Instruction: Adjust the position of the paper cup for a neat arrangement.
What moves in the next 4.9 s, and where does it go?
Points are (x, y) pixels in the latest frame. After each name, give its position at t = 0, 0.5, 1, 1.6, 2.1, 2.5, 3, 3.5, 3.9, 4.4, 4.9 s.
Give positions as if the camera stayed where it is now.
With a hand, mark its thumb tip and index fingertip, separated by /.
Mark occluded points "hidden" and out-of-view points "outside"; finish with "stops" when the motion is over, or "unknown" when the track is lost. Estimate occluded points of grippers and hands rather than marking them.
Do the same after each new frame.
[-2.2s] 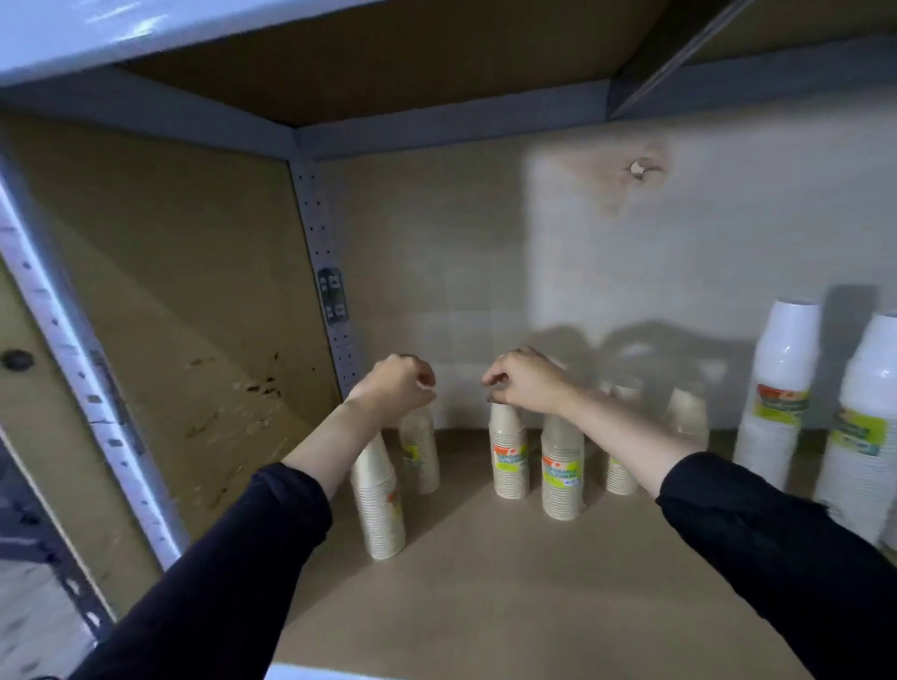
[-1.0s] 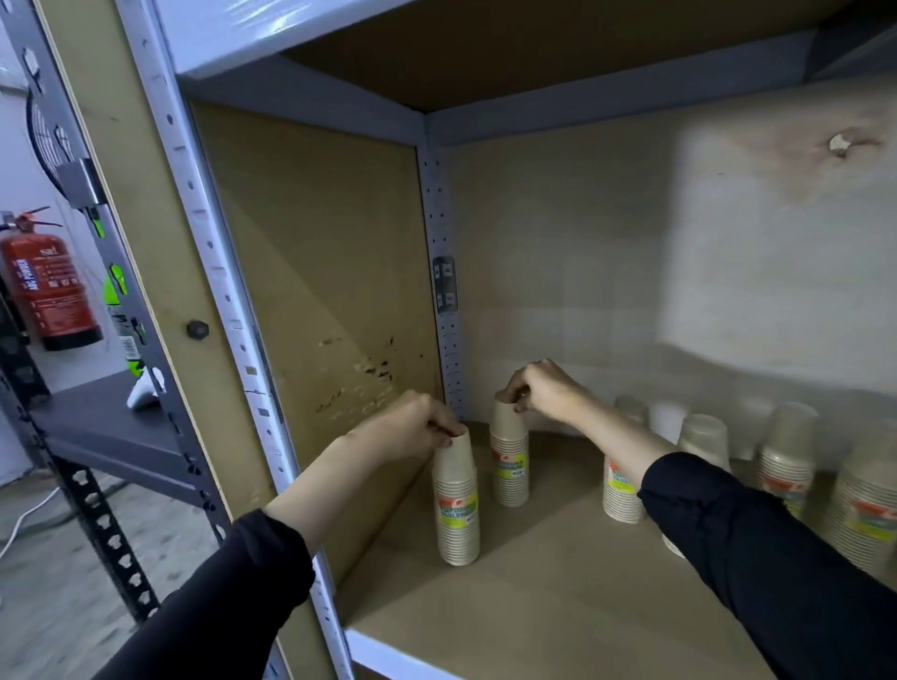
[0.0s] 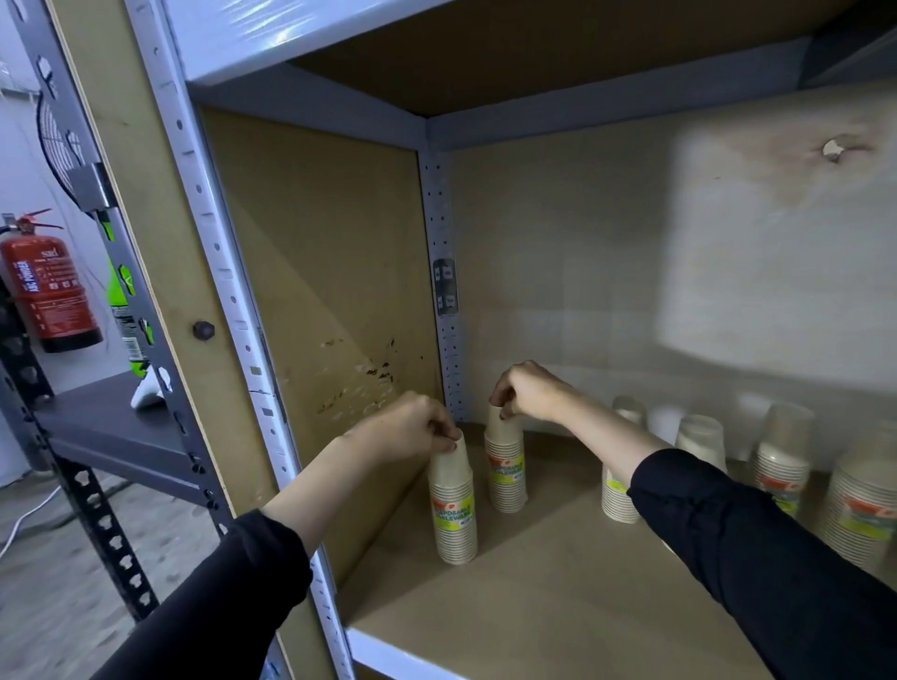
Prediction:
beige paper cup stack: (621, 470) (621, 470) (626, 464) (629, 467) (641, 518) (646, 548) (650, 550) (653, 551) (693, 566) stops
beige paper cup stack: (701, 449) (701, 449) (730, 490) (715, 487) (725, 544) (726, 574) (716, 566) (710, 558) stops
beige paper cup stack: (782, 463) (782, 463) (782, 463) (782, 463) (782, 463) (782, 463) (782, 463) (782, 463) (782, 463) (785, 481) (814, 494)
left hand: (452, 440)/(457, 430) (581, 404)/(582, 390) (641, 411)/(613, 385) (640, 422)/(617, 397) (662, 459)/(640, 425) (659, 489)/(639, 452) (657, 489)/(640, 452) (659, 491)/(641, 445) (750, 417)/(724, 386) (826, 426)/(773, 385) (834, 440)/(814, 426)
right hand: (501, 414)/(492, 401) (630, 399)/(626, 379) (691, 441)/(696, 414) (679, 440)/(683, 412) (695, 468)/(694, 446) (700, 494)/(702, 469) (693, 502)/(691, 475) (688, 491)/(692, 470) (819, 430)/(822, 408) (857, 432)/(877, 421) (879, 465)/(886, 442)

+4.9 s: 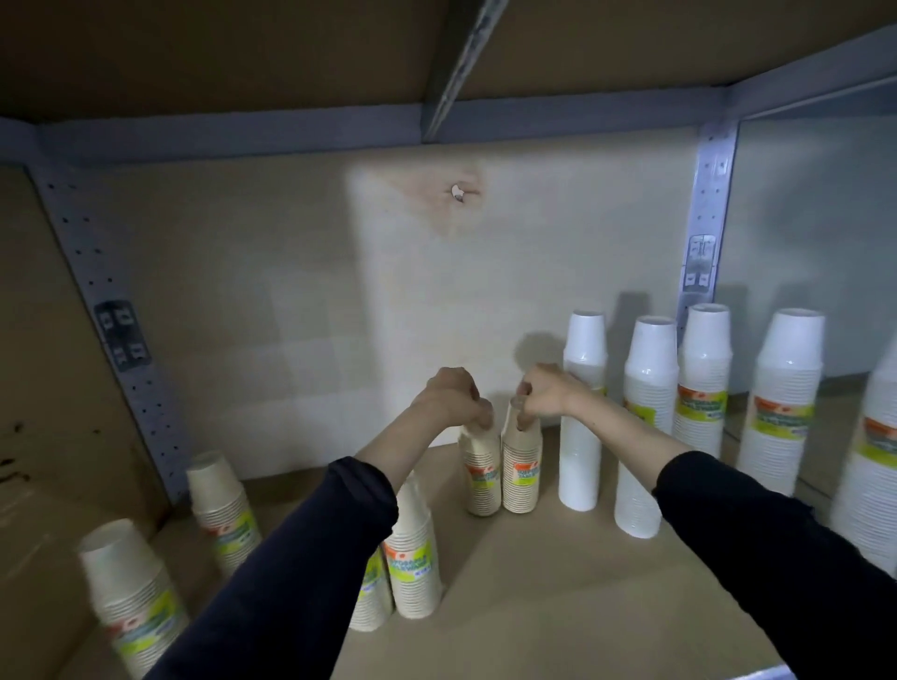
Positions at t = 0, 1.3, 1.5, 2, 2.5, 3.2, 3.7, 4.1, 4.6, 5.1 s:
beige paper cup stack: (136, 603) (136, 603) (136, 603) (136, 603) (136, 603) (136, 603) (129, 615) (128, 613) outside outside
beige paper cup stack: (224, 516) (224, 516) (224, 516) (224, 516) (224, 516) (224, 516) (224, 521) (226, 527) (248, 618) (359, 655)
beige paper cup stack: (370, 582) (337, 639) (343, 631) (348, 622) stops
beige paper cup stack: (412, 550) (409, 599) (413, 596) (412, 598) (411, 603) (401, 627) stops
beige paper cup stack: (482, 461) (339, 505) stops
beige paper cup stack: (521, 458) (382, 494) stops
left hand: (486, 415)/(477, 407) (348, 569)/(335, 526) (352, 564)/(343, 518) (353, 557)/(356, 510) (353, 552)/(351, 501) (198, 504)/(195, 482) (137, 529)/(95, 513) (133, 540)/(114, 535) (111, 598)/(91, 577) (254, 622)/(242, 597)
right hand: (513, 426)/(519, 406) (377, 557)/(397, 509) (378, 550)/(405, 504) (387, 542)/(410, 510) (382, 541)/(415, 519) (280, 443)/(302, 430) (180, 471)/(213, 438) (183, 488)/(210, 463) (182, 574)/(228, 528) (302, 607)/(339, 581)

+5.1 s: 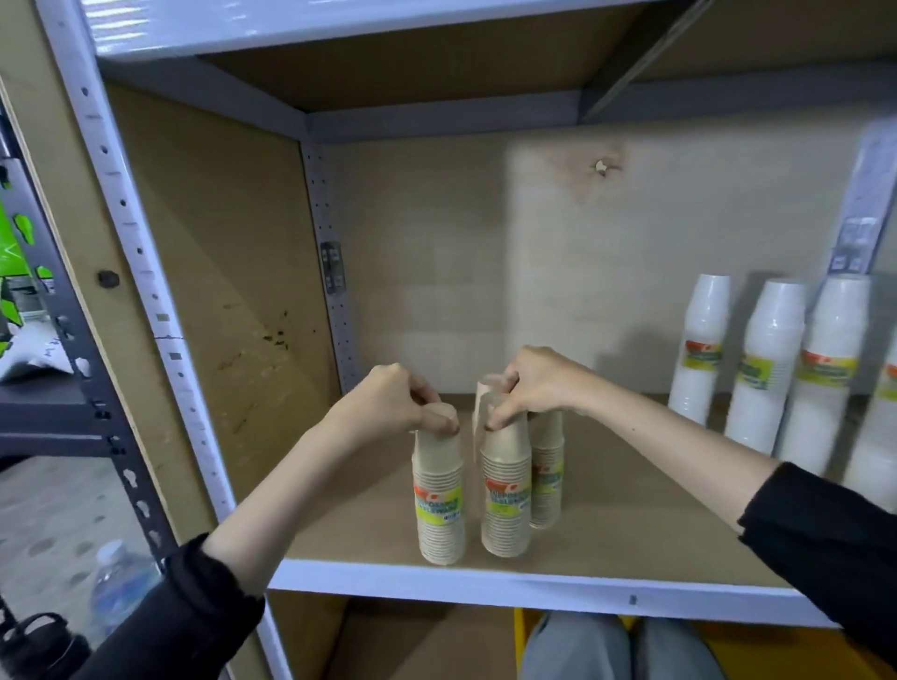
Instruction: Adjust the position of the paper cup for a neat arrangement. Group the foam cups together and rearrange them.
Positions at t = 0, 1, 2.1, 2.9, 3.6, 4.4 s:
beige paper cup stack: (439, 487) (503, 490) (491, 485) stops
beige paper cup stack: (506, 480) (554, 492) (545, 486) stops
tall white foam cup stack: (699, 351) (699, 351) (699, 351) (704, 362) (624, 365) (619, 375)
tall white foam cup stack: (764, 367) (764, 367) (764, 367) (766, 372) (681, 374) (672, 373)
left hand: (454, 427)/(443, 415) (505, 448)/(497, 417) (552, 365)/(545, 347) (742, 287)/(708, 278) (651, 286)/(627, 279) (642, 309)/(622, 296)
right hand: (482, 426)/(504, 419) (535, 448)/(543, 417) (603, 353)/(612, 346) (756, 285)/(789, 296) (684, 291)/(671, 283) (662, 304)/(656, 279)

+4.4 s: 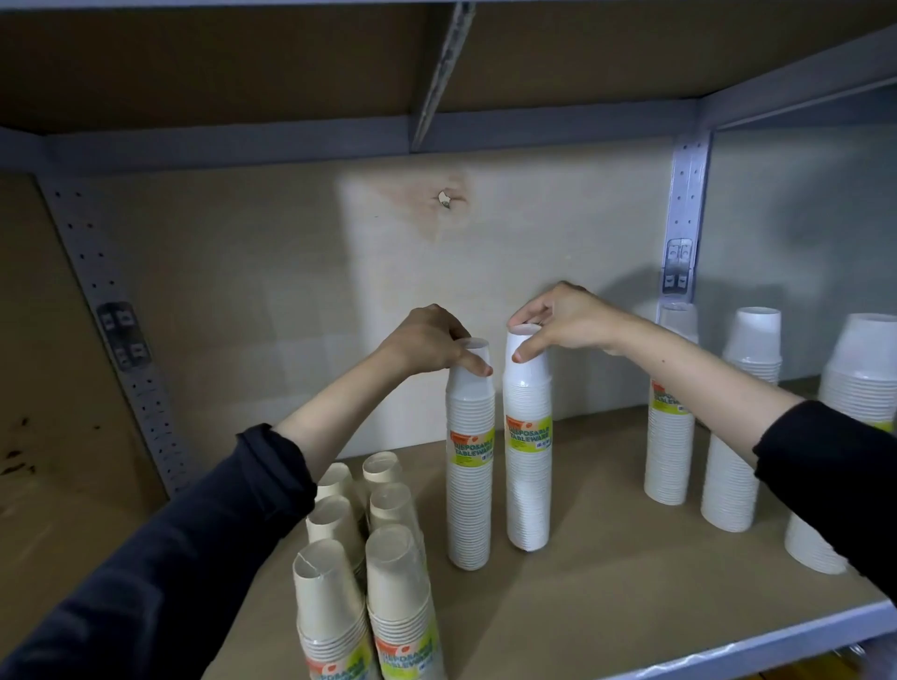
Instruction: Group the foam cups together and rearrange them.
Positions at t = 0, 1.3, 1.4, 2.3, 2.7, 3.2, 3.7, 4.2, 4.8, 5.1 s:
tall white foam cup stack: (528, 439) (526, 445) (525, 444) (521, 348) stops
tall white foam cup stack: (671, 404) (671, 404) (671, 404) (671, 404) (681, 402) (676, 413) (616, 467) (497, 512) (494, 508) (490, 482)
tall white foam cup stack: (739, 421) (739, 421) (739, 421) (739, 421) (751, 415) (743, 421) (675, 473) (559, 507) (554, 491) (545, 474)
left hand: (490, 367)/(472, 349) (492, 363)/(472, 347) (493, 364)/(472, 345) (686, 307)/(652, 278) (696, 322)/(653, 304) (706, 333)/(664, 326) (635, 335)/(584, 337) (525, 392)/(475, 385) (507, 403)/(478, 386) (510, 389)/(472, 376)
right hand: (510, 358)/(504, 326) (516, 365)/(503, 336) (517, 364)/(502, 336) (731, 298)/(740, 272) (728, 322)/(759, 294) (723, 333)/(733, 322) (648, 345)/(642, 330) (535, 388)/(528, 367) (541, 398)/(537, 381) (537, 388)/(538, 371)

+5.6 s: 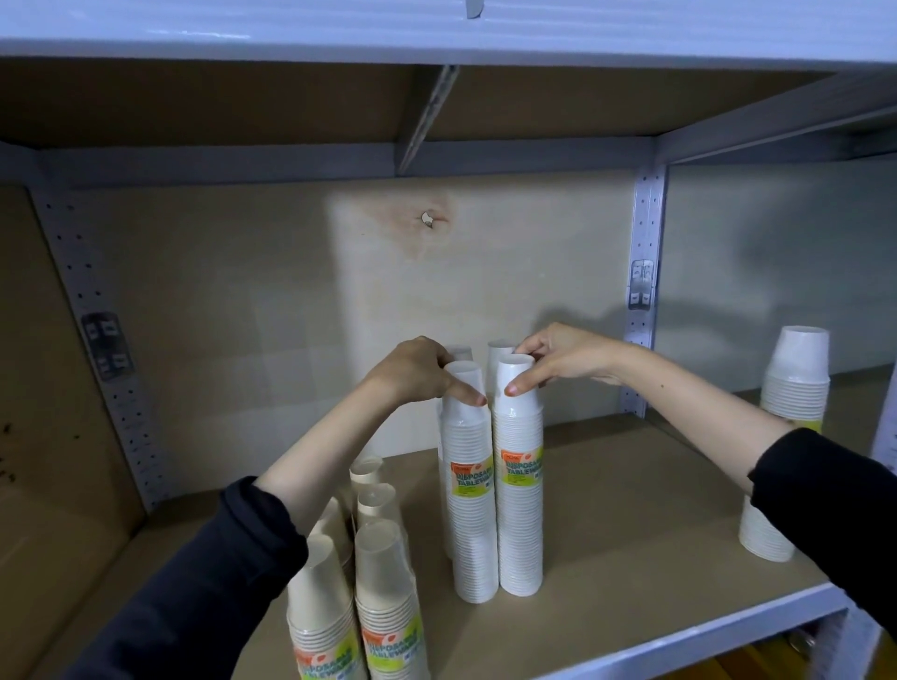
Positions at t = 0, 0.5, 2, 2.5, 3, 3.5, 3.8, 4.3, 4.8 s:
tall white foam cup stack: (785, 442) (785, 442) (790, 441) (784, 440) (765, 438) (698, 460) (616, 491) (531, 507) (517, 508)
left hand: (485, 399)/(465, 382) (477, 394)/(455, 362) (657, 500)/(645, 478) (663, 528)/(644, 516) (648, 538)/(633, 523) (594, 586)/(578, 577) (558, 623)/(545, 620) (501, 642)/(491, 625) (495, 639)/(483, 622)
right hand: (507, 392)/(504, 378) (514, 379)/(511, 361) (767, 334)/(790, 302) (765, 351)/(782, 326) (748, 351)/(766, 324) (679, 345)/(690, 318) (592, 374)/(599, 339) (514, 408)/(503, 363) (501, 401)/(496, 365)

